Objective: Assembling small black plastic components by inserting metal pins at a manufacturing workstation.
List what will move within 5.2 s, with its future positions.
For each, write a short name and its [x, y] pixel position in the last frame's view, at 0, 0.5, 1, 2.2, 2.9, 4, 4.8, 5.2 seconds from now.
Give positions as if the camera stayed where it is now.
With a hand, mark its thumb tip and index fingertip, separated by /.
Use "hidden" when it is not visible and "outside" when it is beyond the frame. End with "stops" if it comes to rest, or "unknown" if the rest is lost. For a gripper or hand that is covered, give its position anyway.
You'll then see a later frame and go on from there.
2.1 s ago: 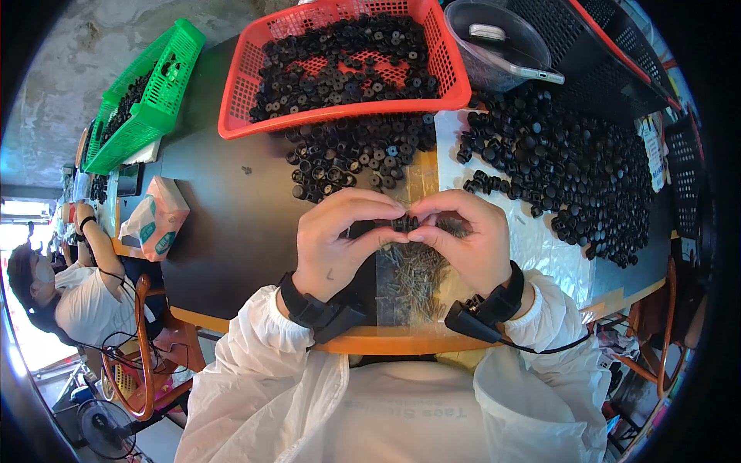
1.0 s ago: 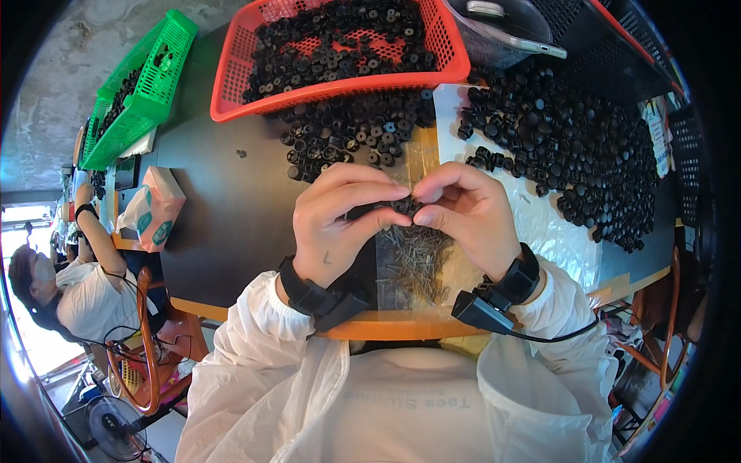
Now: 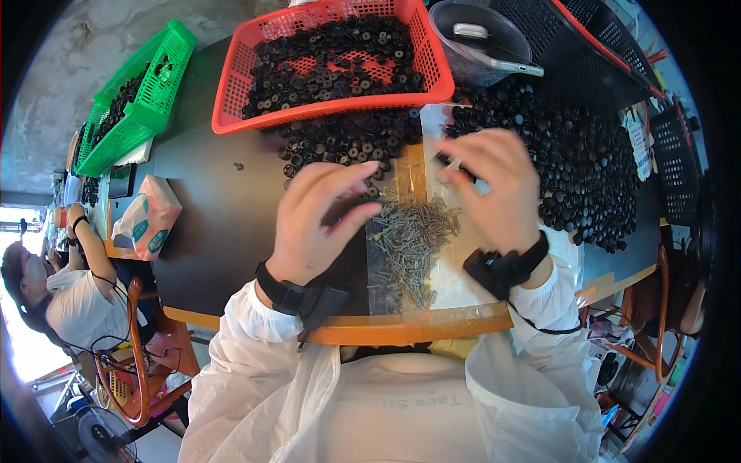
small metal pin: hidden hidden hidden [395, 208] [384, 207] [389, 194] [389, 193] hidden
left hand: [374, 206]/[372, 173] [363, 221]/[367, 212] [372, 225]/[373, 215] [385, 216]/[387, 202] [380, 218]/[364, 185] [347, 195]/[340, 182] [376, 213]/[377, 181] [377, 217]/[378, 184]
right hand: [451, 172]/[445, 146] [423, 161]/[403, 139] [412, 157]/[411, 144] [400, 221]/[404, 198] [401, 218]/[395, 194] [407, 203]/[401, 184] [405, 206]/[402, 179] [400, 212]/[395, 187]

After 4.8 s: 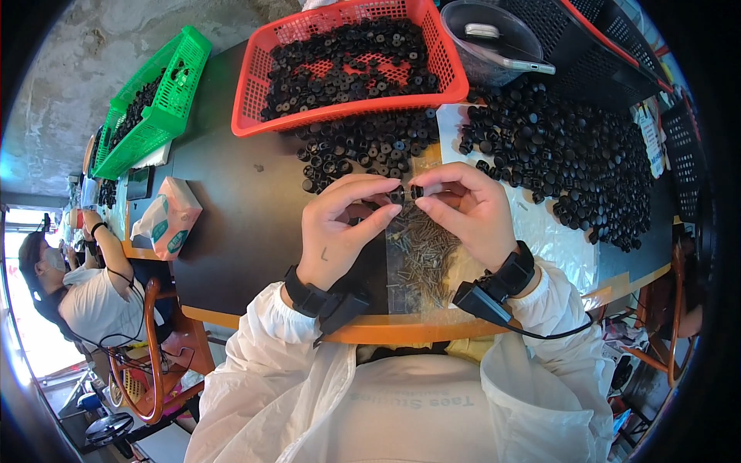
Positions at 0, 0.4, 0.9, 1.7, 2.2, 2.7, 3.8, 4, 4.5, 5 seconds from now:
black plastic wheel cap: [417, 192] [411, 198] [413, 201] [411, 215] [411, 213] [415, 232] [544, 126] hidden hidden hidden
black plastic wheel housing: [396, 196] [400, 199] [402, 202] [403, 213] [401, 211] [409, 233] hidden hidden hidden hidden
left hand: [395, 212]/[395, 180] [396, 216]/[397, 183] [397, 220]/[398, 186] [398, 223]/[399, 197] [400, 227]/[397, 197] [399, 231]/[410, 219] [347, 224]/[281, 139] [374, 210]/[309, 126] [381, 199]/[367, 165] [415, 234]/[415, 215]
right hand: [423, 205]/[419, 178] [418, 211]/[413, 186] [417, 212]/[413, 186] [417, 226]/[417, 208] [419, 226]/[412, 202] [420, 234]/[402, 218] [543, 133]/[544, 115] [540, 132]/[542, 102] [511, 149]/[507, 126] [429, 228]/[423, 204]

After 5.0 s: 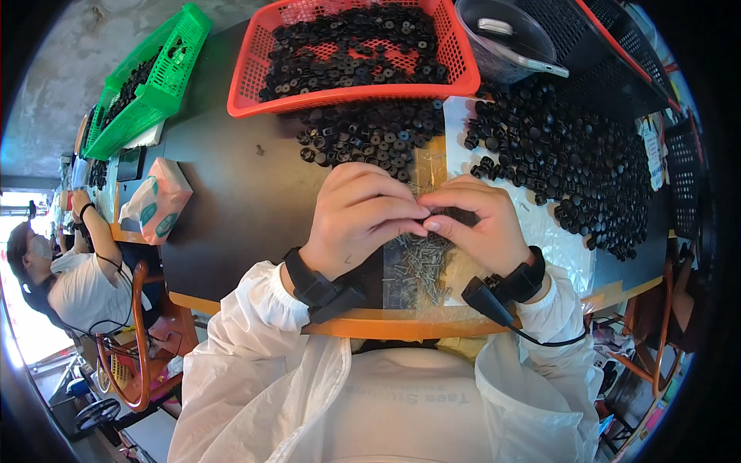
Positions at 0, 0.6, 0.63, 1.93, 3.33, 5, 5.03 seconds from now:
black plastic wheel cap: hidden [437, 200] [437, 197] [424, 217] hidden hidden hidden
black plastic wheel housing: hidden hidden hidden [404, 219] [395, 194] [418, 203] [417, 203]
left hand: [415, 228]/[416, 209] [373, 196]/[361, 172] [374, 195]/[363, 171] [413, 234]/[418, 200] [402, 205]/[395, 185] [414, 219]/[417, 195] [415, 219]/[418, 196]
right hand: [429, 223]/[424, 198] [438, 211]/[433, 187] [440, 210]/[435, 185] [435, 219]/[433, 195] [436, 193]/[438, 186] [446, 228]/[428, 223] [447, 228]/[430, 223]

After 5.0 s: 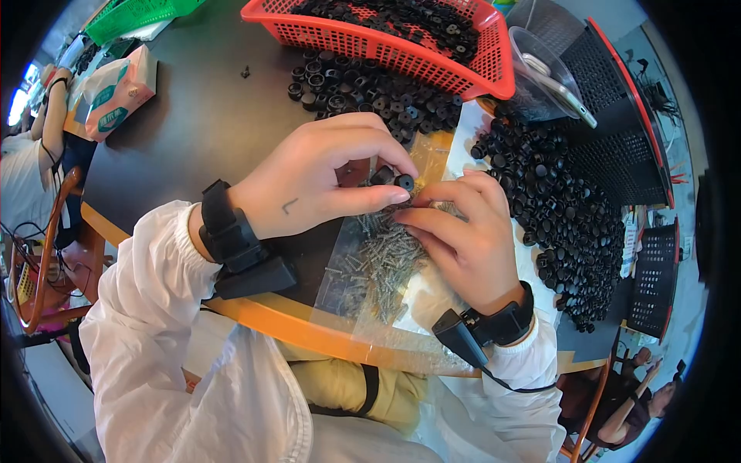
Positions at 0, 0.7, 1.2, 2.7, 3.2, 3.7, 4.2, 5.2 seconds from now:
black plastic wheel cap: hidden hidden hidden hidden hidden [431, 213] [413, 225] [404, 224]
black plastic wheel housing: [404, 183] [400, 179] [399, 199] [404, 206] [404, 207] [399, 203] [398, 220] [391, 216]
left hand: [395, 201]/[409, 175] [393, 198]/[404, 170] [401, 230]/[407, 199] [401, 227]/[411, 199] [405, 232]/[412, 204] [410, 239]/[435, 180] [391, 283]/[399, 198] [395, 260]/[382, 189]
right hand: [423, 231]/[408, 216] [427, 215]/[426, 191] [427, 215]/[429, 197] [426, 222]/[432, 208] [418, 228]/[431, 205] [426, 230]/[435, 185] [402, 245]/[419, 211] [399, 241]/[410, 215]

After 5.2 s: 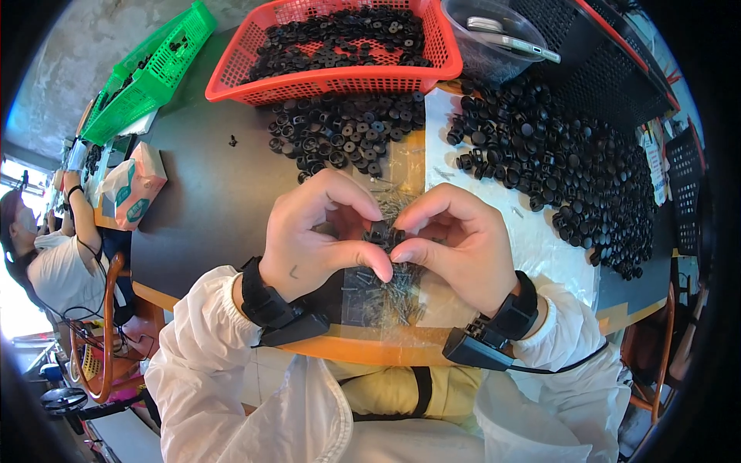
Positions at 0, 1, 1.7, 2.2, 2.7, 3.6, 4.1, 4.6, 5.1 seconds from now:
black plastic wheel cap: [394, 237] [412, 229] [408, 218] [409, 219] [402, 235] [412, 262] [405, 263] [435, 199] hidden
black plastic wheel housing: [380, 234] [400, 228] [394, 217] [396, 217] [397, 230] [408, 261] [401, 263] [433, 199] hidden
left hand: [394, 271]/[365, 213] [388, 246]/[391, 211] [386, 237]/[376, 197] [388, 239]/[377, 200] [381, 235]/[395, 205] [394, 268]/[412, 249] [382, 247]/[396, 227] [393, 245]/[402, 220] [364, 219]/[375, 203]
right hand: [394, 253]/[399, 227] [411, 250]/[418, 218] [413, 241]/[411, 204] [413, 238]/[412, 204] [406, 248]/[406, 202] [409, 267]/[384, 222] [415, 260]/[391, 241] [438, 206]/[434, 184] [541, 120]/[541, 97]

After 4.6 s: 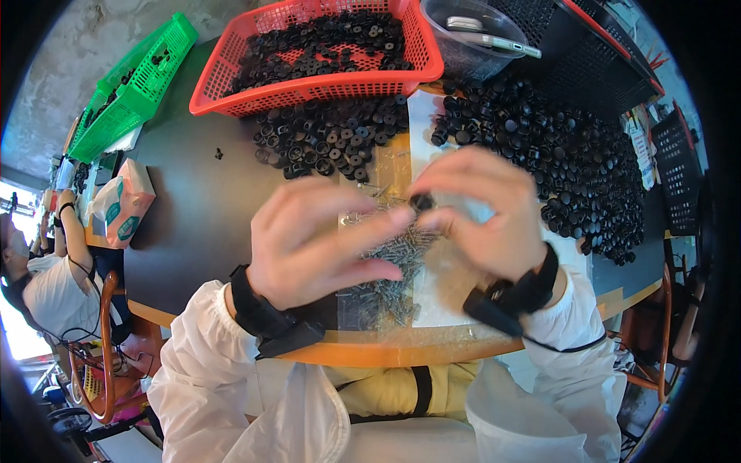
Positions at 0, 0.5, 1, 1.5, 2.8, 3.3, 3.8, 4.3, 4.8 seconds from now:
small metal pin: hidden hidden hidden hidden [376, 220] [352, 198] [368, 204] [373, 210] hidden
left hand: [384, 249]/[391, 224] [353, 224]/[363, 208] [343, 200]/[354, 177] [339, 205]/[344, 193] [363, 227]/[354, 210] [344, 204]/[323, 191] [347, 212]/[350, 184] [354, 216]/[370, 185] [357, 222]/[360, 207]
right hand: [426, 208]/[421, 186] [525, 115]/[524, 92] [430, 183]/[413, 164] [399, 187]/[370, 169] [379, 233]/[382, 215] [391, 223]/[389, 213] [389, 220]/[386, 185] [383, 225]/[392, 195] [383, 228]/[382, 198]

